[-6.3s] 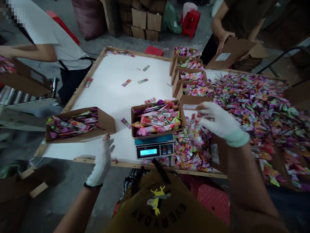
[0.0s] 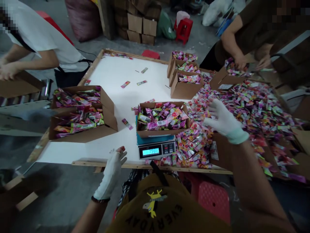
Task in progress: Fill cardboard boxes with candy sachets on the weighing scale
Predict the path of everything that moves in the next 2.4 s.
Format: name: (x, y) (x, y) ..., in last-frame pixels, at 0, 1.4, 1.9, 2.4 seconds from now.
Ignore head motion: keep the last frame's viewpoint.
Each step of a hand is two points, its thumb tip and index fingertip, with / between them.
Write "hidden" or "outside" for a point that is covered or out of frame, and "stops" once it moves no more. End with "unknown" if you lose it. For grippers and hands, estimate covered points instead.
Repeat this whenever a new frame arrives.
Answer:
cardboard box of candy sachets: (82, 124) hidden (81, 110) (81, 110)
green and pink candy sachets: hidden hidden (161, 113) (214, 122)
right hand: (198, 120)/(202, 102) (151, 123)/(150, 110) (165, 111)/(164, 108) (218, 120)/(218, 114)

